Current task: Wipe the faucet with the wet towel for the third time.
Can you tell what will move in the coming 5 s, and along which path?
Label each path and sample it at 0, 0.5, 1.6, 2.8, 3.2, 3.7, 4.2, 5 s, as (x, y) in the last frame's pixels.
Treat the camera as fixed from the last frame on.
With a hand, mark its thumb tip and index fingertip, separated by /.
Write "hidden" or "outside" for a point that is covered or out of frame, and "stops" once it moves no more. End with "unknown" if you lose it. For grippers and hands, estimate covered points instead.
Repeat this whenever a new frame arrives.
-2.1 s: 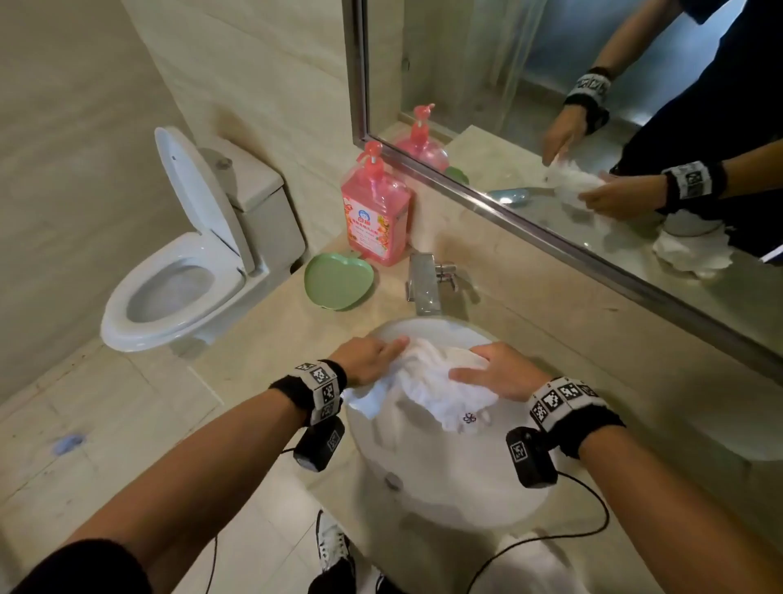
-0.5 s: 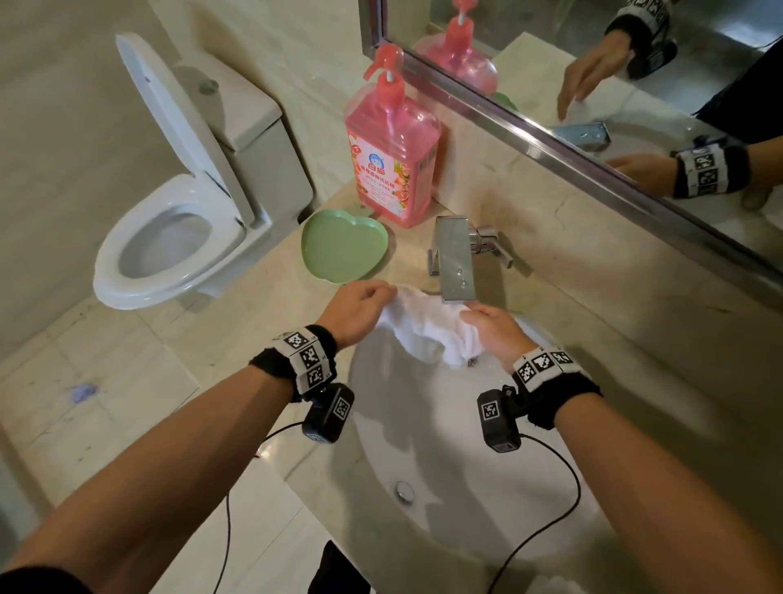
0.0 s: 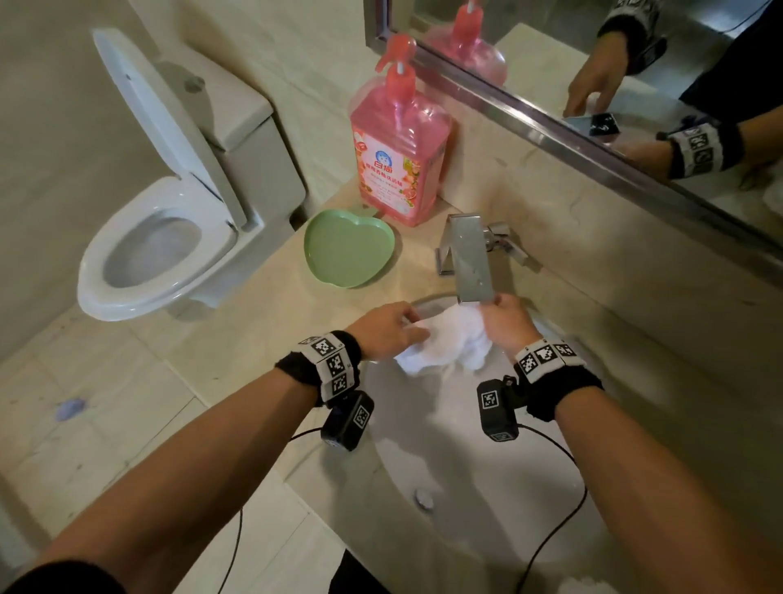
white towel with red flower: (449, 337) (479, 338) (475, 337) (478, 336) (467, 349) (483, 335) (468, 333) (441, 333)
left hand: (428, 331)/(418, 330) (472, 319)/(474, 311) (462, 321)/(474, 299) (471, 320)/(475, 317) (473, 316)/(478, 309) (474, 309)/(477, 304) (446, 321)/(442, 329) (421, 303)/(411, 325)
right hand: (476, 306)/(466, 310) (488, 308)/(479, 308) (483, 298)/(476, 300) (489, 307)/(484, 319) (455, 335)/(457, 316) (490, 320)/(480, 309) (475, 304)/(467, 294) (452, 306)/(448, 306)

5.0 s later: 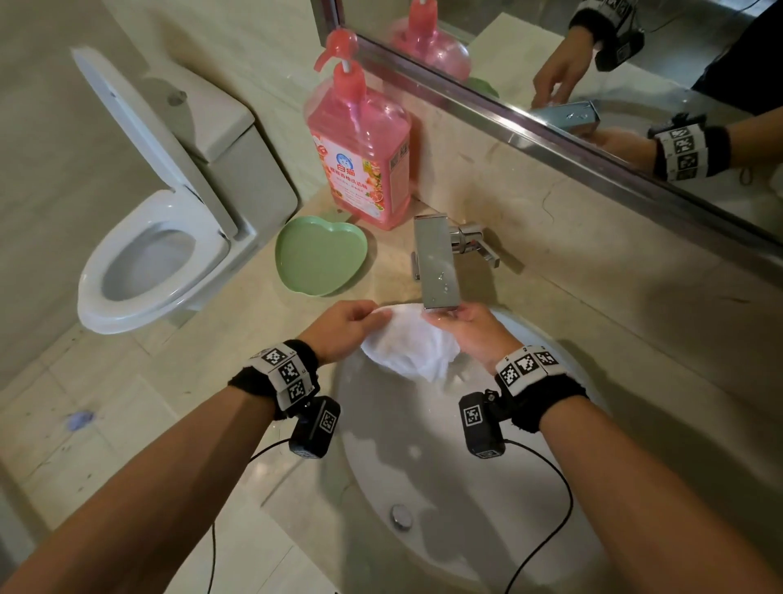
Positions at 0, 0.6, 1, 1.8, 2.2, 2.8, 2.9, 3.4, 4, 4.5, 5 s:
white towel with red flower: (411, 342) (437, 342) (458, 329) (414, 339) (441, 348) (439, 349) (433, 352) (447, 342) (428, 354) (454, 332) (439, 336)
left hand: (389, 310)/(379, 334) (414, 324)/(416, 327) (423, 319)/(416, 326) (400, 315)/(403, 315) (442, 321)/(450, 315) (423, 312)/(430, 303) (430, 314)/(442, 301) (427, 323)/(421, 329) (423, 312)/(423, 318) (412, 331)/(412, 332) (404, 288)/(401, 302)
right hand: (423, 313)/(418, 313) (458, 298)/(458, 316) (483, 285)/(481, 280) (429, 321)/(421, 315) (436, 336)/(440, 330) (448, 332)/(440, 314) (432, 336)/(423, 309) (456, 297)/(448, 294) (429, 334)/(431, 321) (470, 298)/(474, 293) (470, 306)/(465, 309)

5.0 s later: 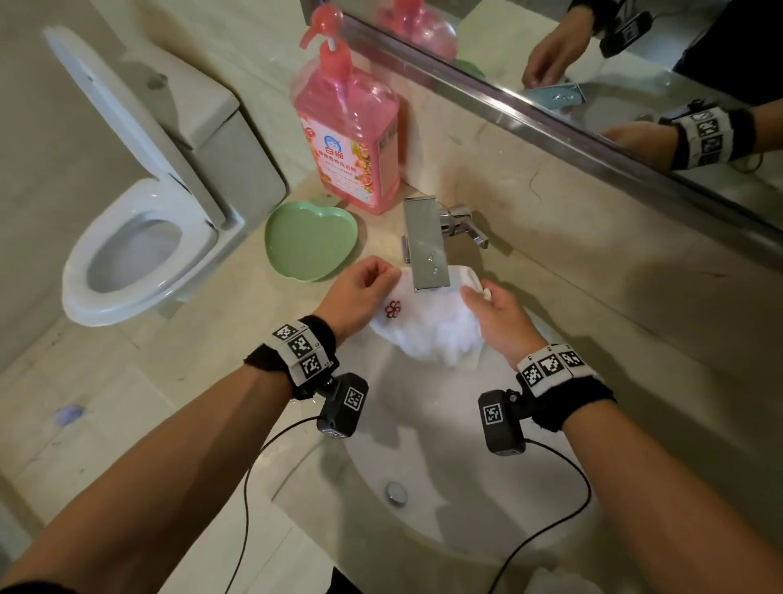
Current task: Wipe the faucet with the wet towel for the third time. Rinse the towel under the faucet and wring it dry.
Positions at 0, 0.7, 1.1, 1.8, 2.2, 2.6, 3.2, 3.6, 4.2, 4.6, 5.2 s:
white towel with red flower: (431, 317) (416, 324) (415, 332) (406, 340) (427, 318) (433, 320) (441, 333) (463, 321) (408, 322) (404, 316) (458, 314)
left hand: (396, 270)/(393, 284) (342, 269)/(339, 286) (388, 302)/(380, 316) (402, 299)/(397, 306) (396, 320)/(404, 300) (385, 287)/(382, 294) (405, 298)/(399, 310) (420, 284)/(427, 285) (383, 279)/(381, 293) (367, 284)/(369, 298) (423, 294)/(431, 297)
right hand: (460, 287)/(455, 291) (486, 282)/(511, 319) (450, 309)/(452, 295) (435, 332)/(420, 312) (458, 294)/(438, 288) (474, 288)/(453, 283) (493, 308)/(481, 308) (508, 303)/(497, 290) (446, 306)/(433, 308) (447, 282)/(436, 283) (492, 272)/(487, 287)

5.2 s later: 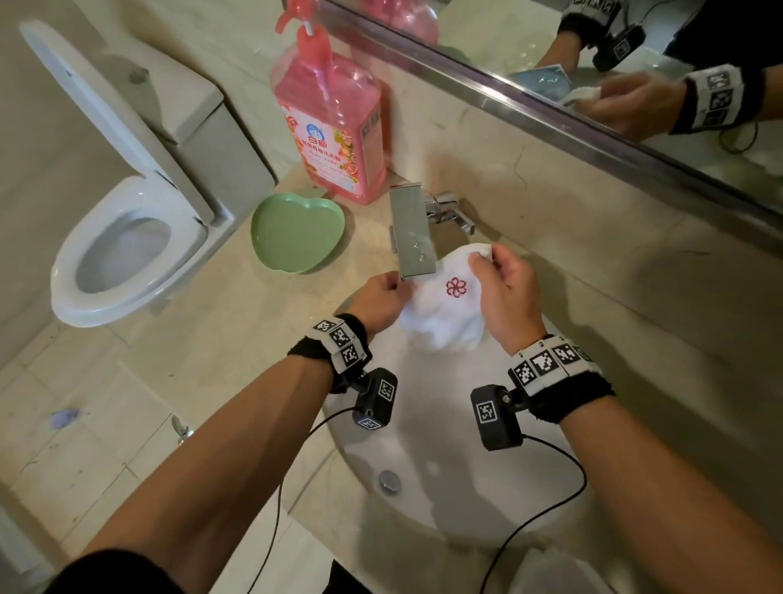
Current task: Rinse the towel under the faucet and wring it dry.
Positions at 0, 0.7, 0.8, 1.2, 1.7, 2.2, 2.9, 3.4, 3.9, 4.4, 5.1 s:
white towel with red flower: (445, 301) (393, 307) (384, 309) (417, 316) (434, 314) (412, 305) (426, 298) (442, 296) (396, 303) (424, 301) (417, 304)
left hand: (410, 283)/(419, 286) (366, 255)/(371, 274) (374, 258)/(363, 279) (394, 311)/(391, 289) (422, 304)/(403, 281) (378, 284)/(372, 276) (389, 293)/(390, 287) (402, 277)/(408, 271) (380, 306)/(371, 270) (395, 288)/(391, 285) (395, 314)/(389, 286)
right hand: (477, 257)/(473, 273) (431, 314)/(431, 311) (420, 303)/(406, 294) (429, 287)/(430, 293) (453, 299)/(459, 301) (440, 293)/(444, 278) (450, 278)/(448, 264) (475, 277)/(472, 269) (423, 317)/(417, 288) (451, 280)/(455, 269) (446, 300)/(443, 279)

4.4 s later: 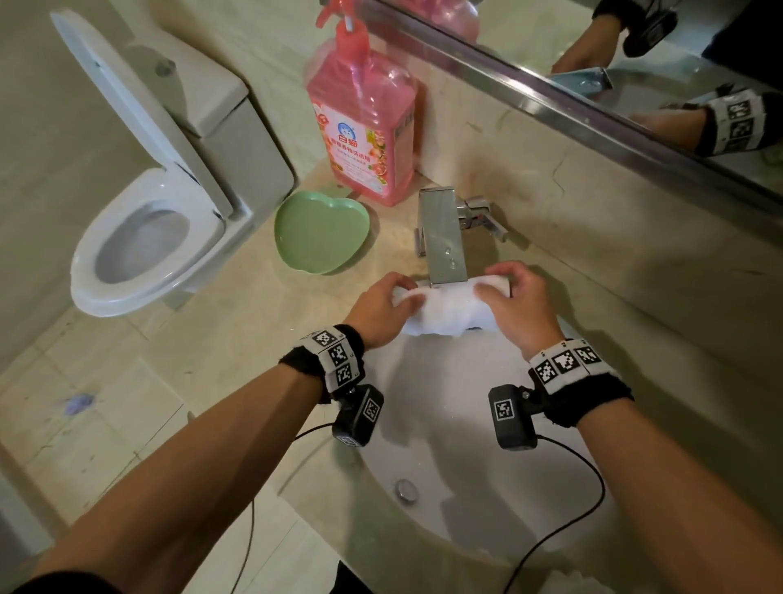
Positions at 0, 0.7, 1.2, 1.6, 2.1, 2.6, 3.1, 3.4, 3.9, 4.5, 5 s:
white towel with red flower: (449, 307) (442, 310) (415, 309) (457, 310) (460, 307) (416, 312) (461, 309) (457, 312) (438, 334) (466, 317) (450, 311)
left hand: (419, 294)/(415, 290) (419, 320)/(414, 291) (395, 311)/(393, 296) (455, 335)/(441, 313) (437, 283)/(442, 288) (395, 261)/(392, 297) (448, 291)/(450, 285) (436, 286)/(449, 290) (397, 320)/(417, 310) (431, 289)/(432, 288) (421, 287)/(415, 281)
right hand: (478, 288)/(484, 276) (472, 308)/(470, 286) (428, 325)/(424, 294) (463, 323)/(465, 310) (479, 292)/(473, 299) (443, 287)/(437, 299) (473, 316)/(471, 294) (482, 315)/(480, 308) (451, 340)/(451, 313) (497, 286)/(506, 279) (489, 303)/(484, 285)

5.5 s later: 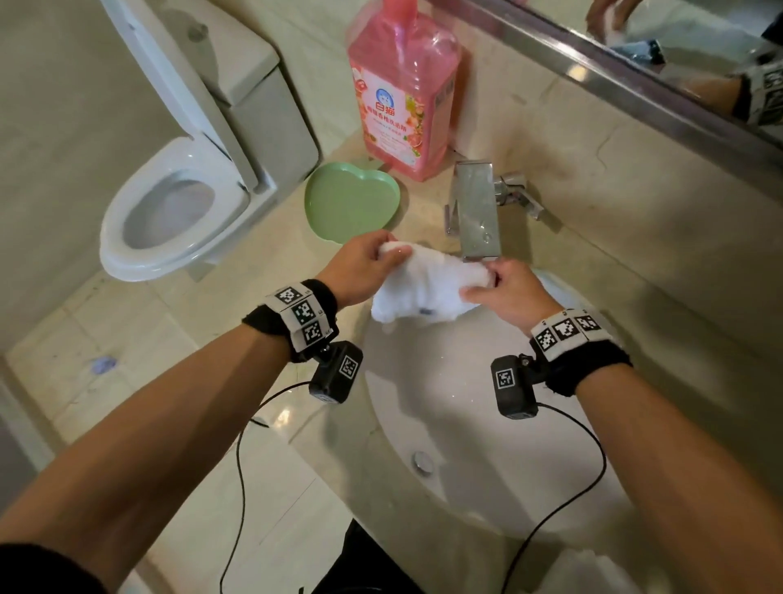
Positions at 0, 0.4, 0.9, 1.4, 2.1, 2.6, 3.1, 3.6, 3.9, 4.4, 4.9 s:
white towel with red flower: (428, 284) (451, 283) (504, 287) (478, 282) (465, 301) (484, 284) (468, 292) (463, 294) (458, 289) (448, 293) (466, 296)
left hand: (407, 247)/(398, 260) (423, 245)/(417, 259) (464, 251)/(465, 252) (453, 240)/(449, 253) (451, 283)/(462, 273) (460, 296)/(455, 268) (446, 288)/(446, 278) (451, 304)/(441, 300) (474, 313)/(450, 288) (452, 312)/(443, 254) (467, 317)/(449, 274)
right hand: (459, 291)/(466, 281) (482, 272)/(481, 268) (531, 263)/(529, 264) (515, 265)/(509, 261) (474, 293)/(474, 263) (496, 299)/(498, 270) (455, 323)/(476, 313) (479, 310)/(475, 273) (474, 304)/(464, 275) (460, 299)/(449, 266) (475, 305)/(477, 274)

